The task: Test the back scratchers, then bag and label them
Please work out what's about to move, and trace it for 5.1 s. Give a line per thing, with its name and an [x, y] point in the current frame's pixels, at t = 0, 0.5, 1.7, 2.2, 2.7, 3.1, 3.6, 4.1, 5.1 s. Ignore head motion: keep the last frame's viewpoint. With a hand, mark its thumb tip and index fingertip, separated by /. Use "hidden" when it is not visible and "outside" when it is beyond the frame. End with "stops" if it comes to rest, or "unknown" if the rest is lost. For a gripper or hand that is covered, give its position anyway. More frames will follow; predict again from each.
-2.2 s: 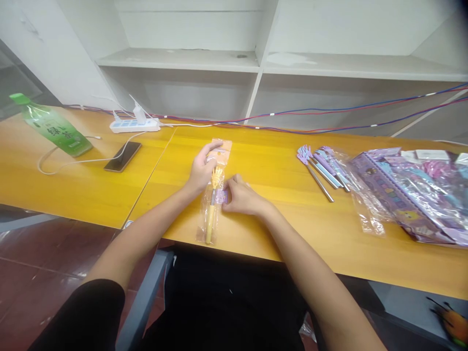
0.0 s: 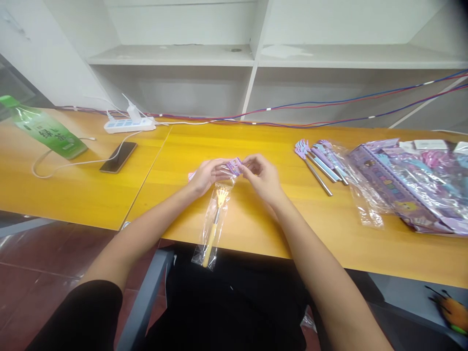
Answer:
yellow back scratcher in clear bag: [216, 216] [216, 217] [216, 217] [216, 217] [217, 217] [225, 213] [231, 214] stops
purple label card: [234, 167] [229, 172] [226, 179] [224, 179] [228, 177] [233, 171] stops
left hand: [225, 160]/[233, 162] [224, 161]/[236, 164] [225, 160]/[236, 162] [225, 160]/[234, 161] [232, 174]/[237, 159] [236, 174]/[237, 148] [234, 173]/[235, 161] [233, 169]/[234, 165] [236, 172]/[229, 170]
right hand: [238, 165]/[243, 164] [237, 169]/[235, 169] [237, 174]/[228, 174] [236, 176]/[227, 176] [230, 175]/[237, 162] [237, 168]/[236, 161] [240, 165]/[237, 166] [242, 164]/[240, 169] [233, 170]/[235, 178]

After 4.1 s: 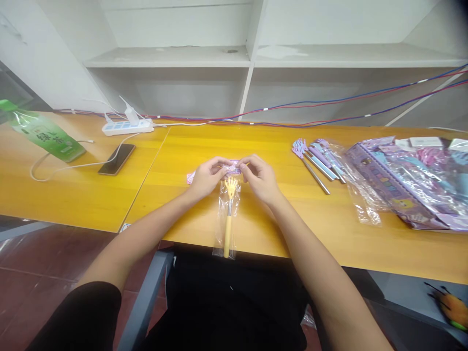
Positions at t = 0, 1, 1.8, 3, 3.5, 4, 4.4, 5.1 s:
yellow back scratcher in clear bag: [229, 211] [227, 213] [229, 209] [226, 194] [270, 181] [432, 186] stops
purple label card: [233, 168] [233, 170] [232, 167] [222, 153] [260, 154] hidden hidden hidden
left hand: [231, 169]/[232, 166] [234, 172]/[227, 170] [227, 169]/[225, 168] [216, 157]/[219, 149] [220, 165]/[225, 170] [222, 174]/[227, 177] [222, 176]/[227, 180] [224, 181]/[231, 186]
right hand: [239, 164]/[237, 169] [231, 170]/[233, 178] [235, 167]/[239, 178] [230, 172]/[237, 185] [278, 204]/[280, 200] outside [341, 149]/[335, 150] [314, 167]/[317, 166]

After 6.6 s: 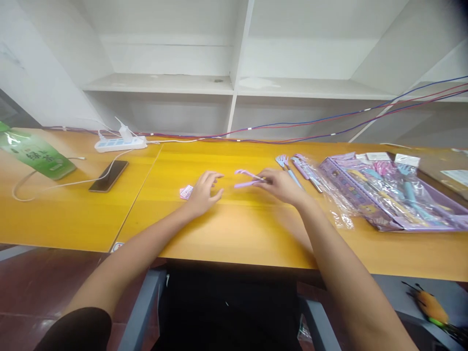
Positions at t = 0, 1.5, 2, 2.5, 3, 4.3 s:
purple telescopic back scratcher: [257, 177] [281, 180] [279, 180] [275, 180] [271, 177] [262, 179]
purple handle sleeve: [246, 184] [223, 185] [224, 186] [224, 188] [222, 189] [216, 189]
left hand: [221, 189]/[224, 178] [222, 186]/[220, 183] [220, 188]/[217, 186] [223, 190]/[223, 187] stops
right hand: [254, 182]/[254, 183] [281, 159]/[267, 173] [279, 160]/[267, 173] [280, 159]/[268, 173] [275, 161]/[264, 174] [265, 170]/[255, 177]

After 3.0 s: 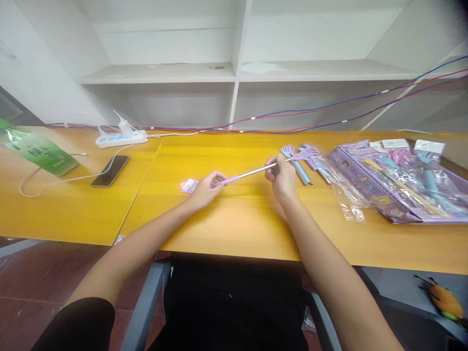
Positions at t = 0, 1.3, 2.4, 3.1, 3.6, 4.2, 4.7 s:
purple telescopic back scratcher: [274, 165] [267, 168] [252, 169] [245, 172] [241, 174] [240, 177] [239, 178]
purple handle sleeve: [224, 182] [218, 182] [209, 175] [208, 177] [209, 179] [213, 181] [214, 183]
left hand: [225, 184]/[226, 181] [224, 183]/[223, 182] [208, 169]/[212, 171] [206, 170]/[210, 172] [206, 173]/[211, 175] [209, 176]/[214, 177] [210, 178]/[216, 179]
right hand: [279, 151]/[268, 166] [268, 160]/[258, 168] [278, 158]/[277, 160] [271, 161]/[269, 167] [264, 164]/[260, 171] [260, 166]/[256, 172] [259, 167]/[255, 174]

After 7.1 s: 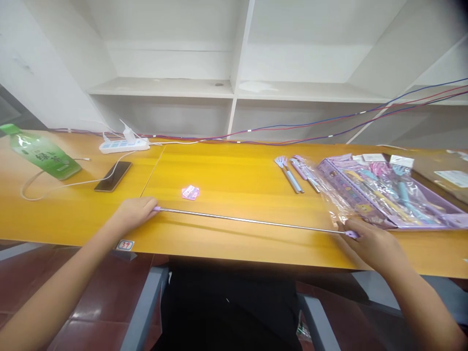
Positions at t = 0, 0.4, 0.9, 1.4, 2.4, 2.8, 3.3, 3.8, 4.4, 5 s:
purple telescopic back scratcher: [250, 220] [254, 207] [234, 207] [231, 213] [253, 226] [256, 216] [229, 216] [227, 219] [256, 224] [262, 230]
purple handle sleeve: [145, 208] [159, 199] [210, 208] [200, 209] [143, 206] [148, 205] [174, 210] [200, 215] [153, 216] [154, 215]
left hand: [158, 209]/[152, 212] [172, 198]/[169, 202] [220, 207]/[217, 208] [225, 213]/[220, 217] [161, 205]/[161, 209] [163, 204]/[161, 207] [206, 214]/[208, 216] [220, 220]/[215, 218] [168, 213]/[161, 216] [168, 216]/[161, 217]

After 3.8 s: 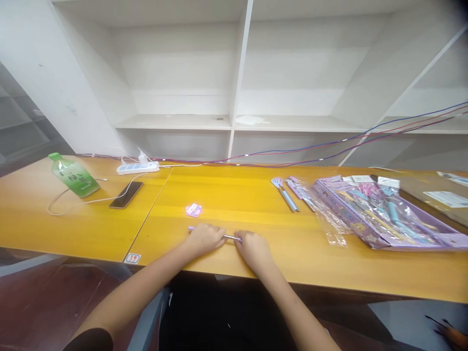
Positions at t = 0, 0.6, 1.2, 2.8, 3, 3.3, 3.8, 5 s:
purple telescopic back scratcher: [229, 237] [256, 242] [262, 248] [226, 201] [226, 203] [227, 203] [209, 183] [255, 195]
purple handle sleeve: [203, 232] [161, 231] [161, 230] [207, 205] [208, 206] [209, 206] [206, 201] [236, 203]
empty clear plastic bag: hidden hidden hidden [331, 216] [332, 216] [323, 198] [252, 180] [207, 248]
left hand: [222, 237]/[217, 235] [174, 229]/[168, 231] [174, 231]/[167, 233] [215, 205]/[209, 207] [216, 207]/[210, 210] [216, 207]/[209, 211] [219, 202]/[211, 200] [228, 222]/[223, 224]
right hand: [240, 238]/[240, 243] [327, 245]/[325, 246] [349, 259]/[359, 269] [299, 196]/[298, 195] [301, 200]/[300, 201] [312, 191]/[311, 184] [251, 194]/[246, 184] [266, 182]/[258, 197]

